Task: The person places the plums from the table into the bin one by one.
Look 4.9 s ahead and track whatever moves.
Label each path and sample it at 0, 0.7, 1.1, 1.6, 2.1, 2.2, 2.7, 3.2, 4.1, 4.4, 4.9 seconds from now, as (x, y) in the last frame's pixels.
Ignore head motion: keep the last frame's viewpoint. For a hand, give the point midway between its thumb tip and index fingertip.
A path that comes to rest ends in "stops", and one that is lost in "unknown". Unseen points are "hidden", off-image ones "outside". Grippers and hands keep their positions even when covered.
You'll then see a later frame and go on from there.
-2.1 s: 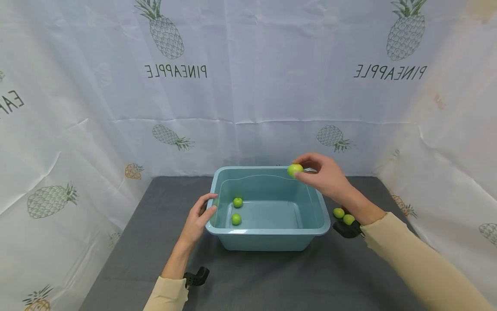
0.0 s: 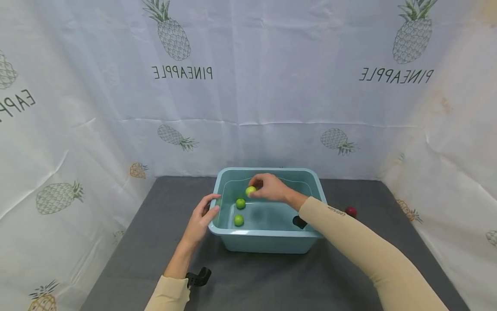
green plum: (251, 192) (243, 213) stops
right hand: (248, 193) (251, 179) (255, 177) (286, 173) (312, 179) (318, 181) (337, 193) (348, 202) (358, 214) (357, 219) (354, 223)

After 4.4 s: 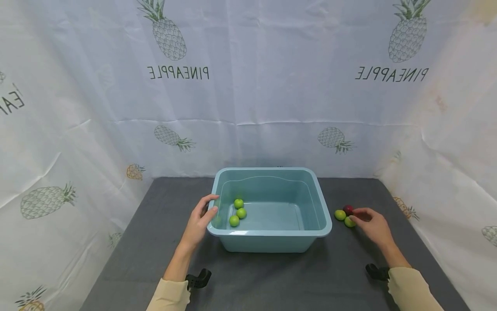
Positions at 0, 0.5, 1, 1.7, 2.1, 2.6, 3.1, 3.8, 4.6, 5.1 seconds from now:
green plum: (350, 222) (350, 222) (352, 219) (348, 207) (345, 204) (340, 197) (327, 188) (307, 176) (277, 166) (266, 162)
right hand: (355, 217) (352, 222) (354, 220) (351, 207) (348, 202) (342, 194) (329, 187) (307, 176) (276, 166) (263, 163)

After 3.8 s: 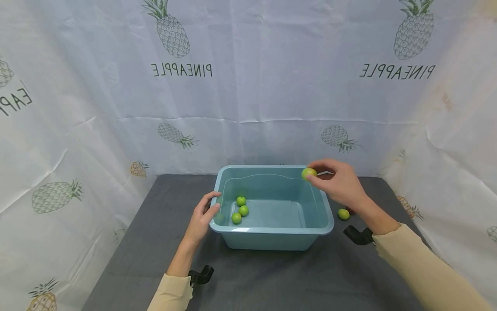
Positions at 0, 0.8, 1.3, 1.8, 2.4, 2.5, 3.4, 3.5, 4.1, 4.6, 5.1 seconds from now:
green plum: (309, 175) (280, 164) (269, 160) (256, 171) (249, 186) (248, 186) (302, 223) stops
right hand: (309, 174) (279, 164) (266, 161) (253, 171) (244, 187) (244, 188) (250, 178) (252, 173) (277, 155) (312, 164) (334, 178)

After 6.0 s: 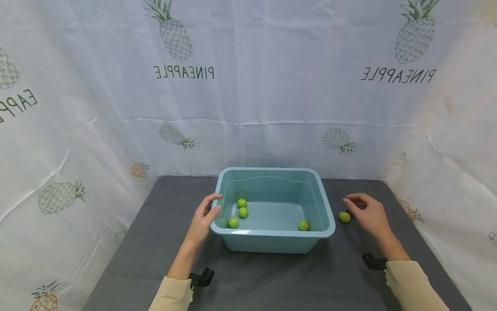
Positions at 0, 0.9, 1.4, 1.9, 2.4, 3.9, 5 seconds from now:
green plum: (344, 217) (343, 217) (342, 219) (343, 213) (342, 204) (319, 178) (275, 172)
right hand: (349, 201) (347, 216) (345, 220) (346, 215) (344, 205) (319, 178) (272, 173)

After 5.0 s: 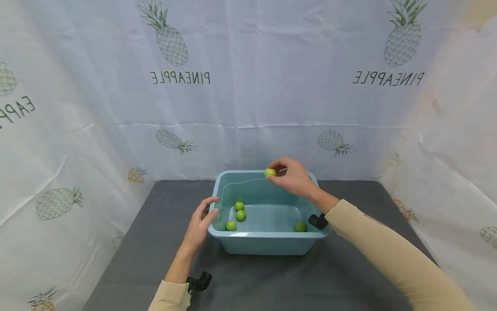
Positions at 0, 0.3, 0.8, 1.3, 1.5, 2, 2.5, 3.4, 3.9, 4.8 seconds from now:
green plum: (270, 174) (263, 176) (256, 189) (252, 216) stops
right hand: (268, 175) (260, 178) (254, 192) (250, 194) (251, 188) (258, 175) (277, 174) (325, 182) (343, 190) (352, 210)

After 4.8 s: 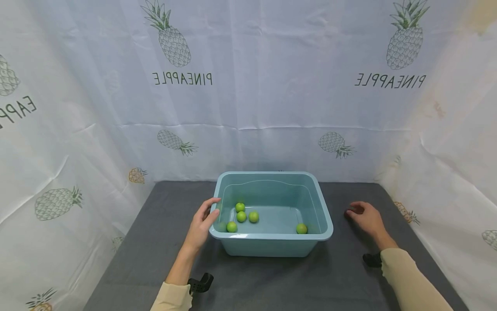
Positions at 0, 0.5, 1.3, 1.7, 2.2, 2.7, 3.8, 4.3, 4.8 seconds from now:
dark red plum: (349, 213) (351, 212) (345, 194) (337, 186) (319, 180) (295, 171) (260, 188) (271, 207) (271, 207)
right hand: (353, 211) (354, 214) (347, 194) (338, 185) (319, 180) (292, 172) (255, 192) (254, 197) (258, 182)

